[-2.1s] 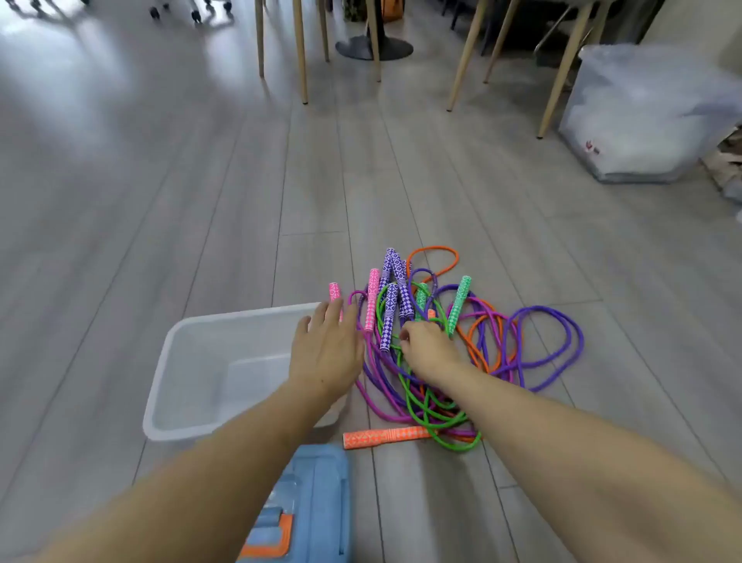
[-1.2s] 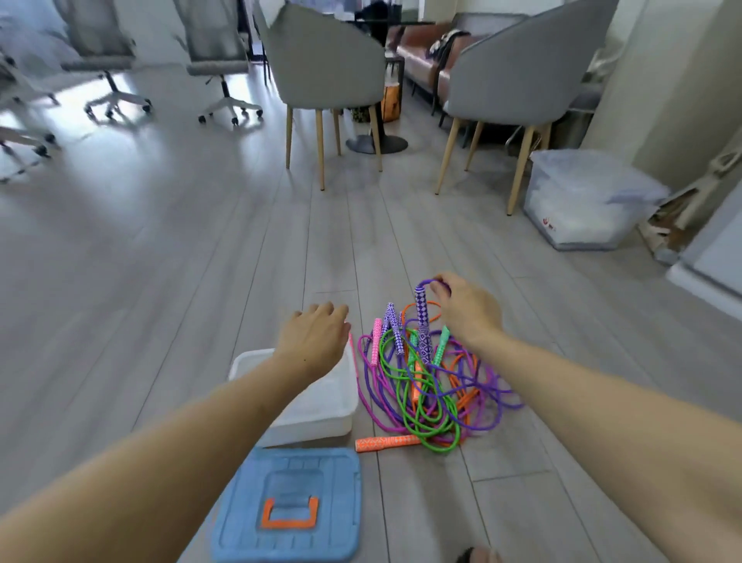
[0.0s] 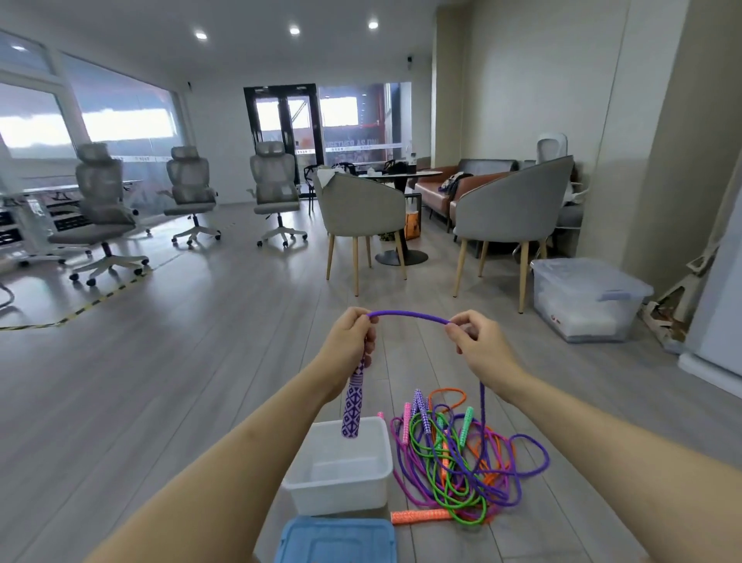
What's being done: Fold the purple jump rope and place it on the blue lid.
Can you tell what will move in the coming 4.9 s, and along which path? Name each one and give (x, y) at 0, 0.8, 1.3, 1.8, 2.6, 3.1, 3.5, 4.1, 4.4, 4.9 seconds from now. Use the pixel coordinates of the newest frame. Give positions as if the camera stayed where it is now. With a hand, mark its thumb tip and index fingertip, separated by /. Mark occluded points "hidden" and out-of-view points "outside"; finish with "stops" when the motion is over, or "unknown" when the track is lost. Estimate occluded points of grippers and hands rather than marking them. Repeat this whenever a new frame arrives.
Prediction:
purple jump rope with patterned handles: (446, 323) (422, 368) (448, 372) (445, 377) (417, 385) (419, 375) (384, 356) (385, 377) (394, 380) (393, 378)
left hand: (365, 320)/(379, 326) (364, 317)/(375, 311) (386, 324)/(399, 324) (405, 327)/(417, 331) (408, 325)/(421, 329) (403, 319)/(418, 324) (353, 299)/(365, 302) (391, 334)/(405, 346) (403, 342)/(417, 357) (401, 345)/(411, 356)
right hand: (447, 324)/(446, 328) (408, 327)/(402, 314) (432, 322)/(426, 306) (424, 331)/(417, 320) (414, 326)/(421, 326) (415, 335)/(412, 335) (408, 384)/(397, 384) (412, 350)/(412, 344) (413, 353)/(411, 345) (419, 349)/(429, 340)

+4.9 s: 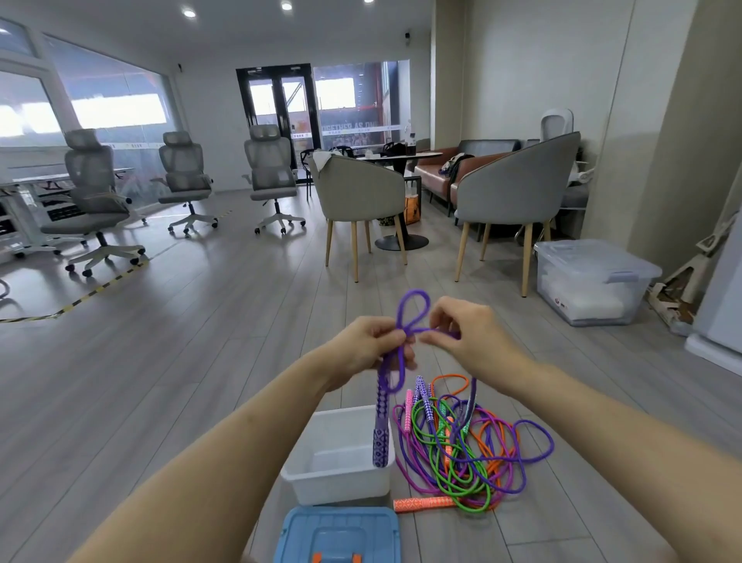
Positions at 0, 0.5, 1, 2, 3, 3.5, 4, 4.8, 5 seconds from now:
purple jump rope with patterned handles: (393, 369) (387, 353) (398, 352) (379, 328) (388, 362) (379, 364) (369, 343) (385, 342) (362, 329)
left hand: (401, 334)/(412, 346) (386, 312)/(402, 317) (400, 308)/(421, 310) (360, 290)/(376, 292) (395, 325)/(412, 339) (413, 342)/(406, 354) (372, 300)/(386, 311) (384, 303)/(398, 318) (351, 292)/(362, 297)
right hand: (421, 337)/(432, 329) (441, 309)/(433, 302) (425, 308)/(413, 294) (403, 352)/(387, 349) (408, 329)/(408, 323) (423, 332)/(444, 331) (429, 316)/(415, 317) (397, 327)/(397, 327) (384, 345)/(374, 347)

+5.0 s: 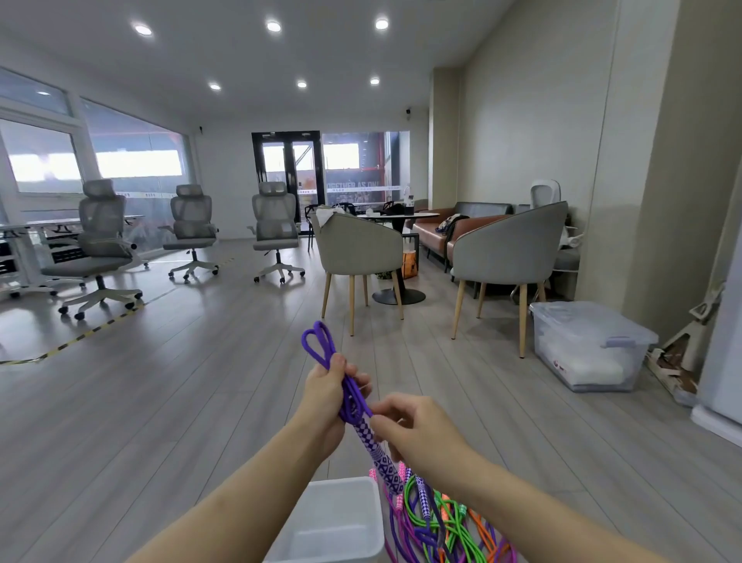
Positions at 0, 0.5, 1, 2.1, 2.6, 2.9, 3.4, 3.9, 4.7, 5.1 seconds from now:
purple jump rope with patterned handles: (351, 398) (326, 393) (373, 418) (368, 395) (381, 403) (380, 406) (302, 370) (336, 399) (366, 416) (343, 398)
left hand: (342, 357)/(354, 363) (332, 343)/(341, 358) (386, 380)/(400, 401) (378, 362)/(389, 371) (392, 368)/(398, 389) (387, 370)/(399, 382) (294, 324)/(308, 334) (351, 362)/(363, 376) (391, 419)/(393, 422) (365, 381)/(366, 385)
right hand: (373, 417)/(363, 420) (398, 404)/(392, 411) (387, 395)/(392, 392) (420, 373)/(403, 366) (403, 376)/(388, 365) (391, 381)/(403, 383) (384, 431)/(383, 452) (383, 396)/(376, 393) (402, 391)/(437, 395) (437, 374)/(433, 389)

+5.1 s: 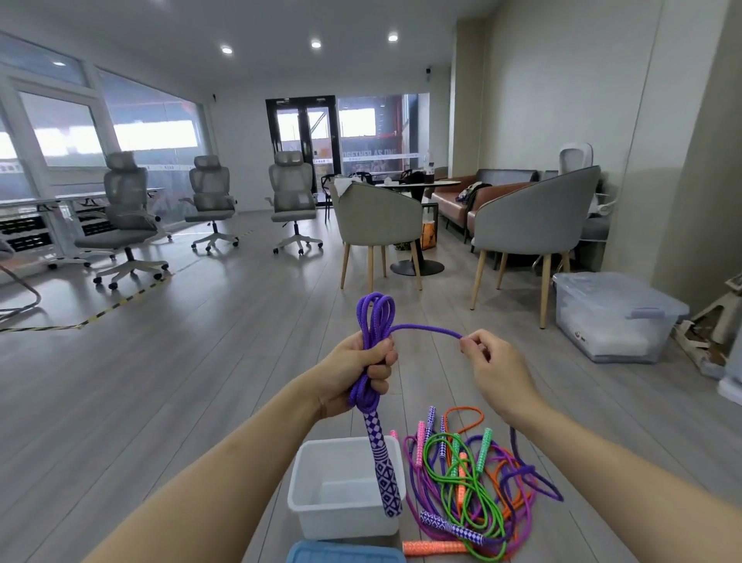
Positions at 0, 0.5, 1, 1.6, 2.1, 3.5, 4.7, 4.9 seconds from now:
purple jump rope with patterned handles: (371, 360) (392, 354) (399, 356) (342, 328) (393, 364) (396, 355) (407, 339) (408, 341)
left hand: (393, 344)/(394, 347) (404, 328)/(413, 339) (403, 326)/(411, 332) (352, 296)/(359, 308) (412, 349)/(421, 364) (421, 350)/(425, 351) (421, 340)/(421, 334) (423, 339)/(425, 329)
right hand: (462, 339)/(459, 353) (422, 327)/(424, 323) (415, 341)/(422, 341) (437, 368)/(429, 380) (411, 353)/(422, 354) (452, 335)/(439, 310) (462, 332)/(446, 332) (463, 330)/(446, 331)

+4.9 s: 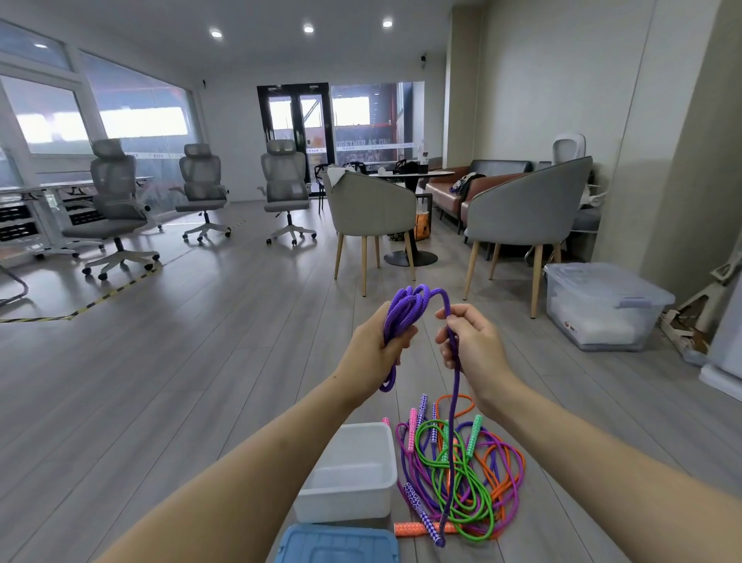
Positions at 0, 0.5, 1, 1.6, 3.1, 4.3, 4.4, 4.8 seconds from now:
purple jump rope with patterned handles: (398, 327) (384, 337) (388, 351) (392, 362) (415, 318) (425, 331) (428, 332) (440, 452)
left hand: (413, 325)/(415, 315) (406, 327)/(407, 336) (421, 369)/(412, 365) (405, 379)/(399, 333) (408, 332)/(411, 330) (414, 333)/(425, 353) (418, 336)/(429, 358) (422, 443)/(409, 456)
right hand: (452, 317)/(436, 318) (447, 305)/(432, 310) (429, 365)/(434, 385) (414, 367)/(417, 385) (428, 318)/(442, 339) (446, 358)/(455, 386) (446, 366)/(465, 393) (428, 406)/(450, 420)

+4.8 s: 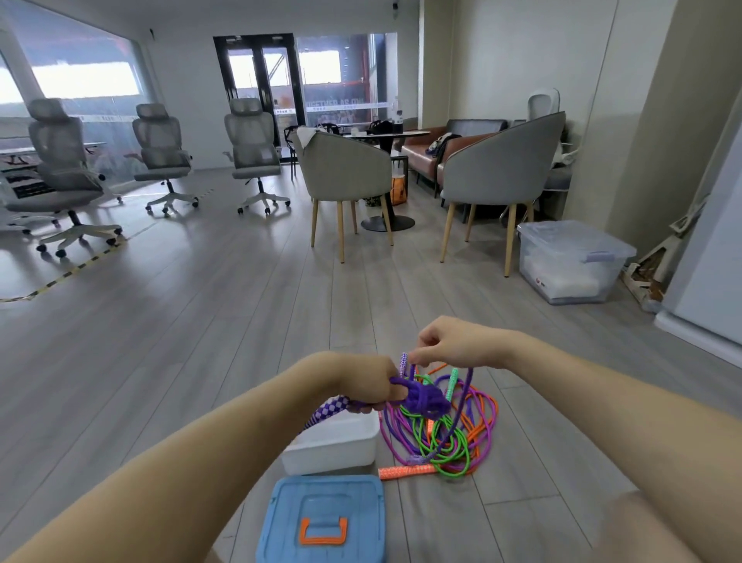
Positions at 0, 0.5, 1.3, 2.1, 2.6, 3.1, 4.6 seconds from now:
purple jump rope with patterned handles: (417, 397) (385, 283) (388, 298) (392, 328) (410, 293) (415, 283) (415, 280)
left hand: (400, 390)/(388, 403) (379, 281)/(391, 301) (382, 298)/(391, 316) (388, 329)/(390, 347) (404, 296)/(419, 309) (399, 297)/(420, 294) (424, 314)/(428, 300)
right hand: (405, 356)/(426, 368) (421, 314)/(439, 335) (420, 320)/(424, 342) (407, 323)/(411, 342) (420, 305)/(415, 323) (435, 285)/(433, 297) (436, 256)/(429, 277)

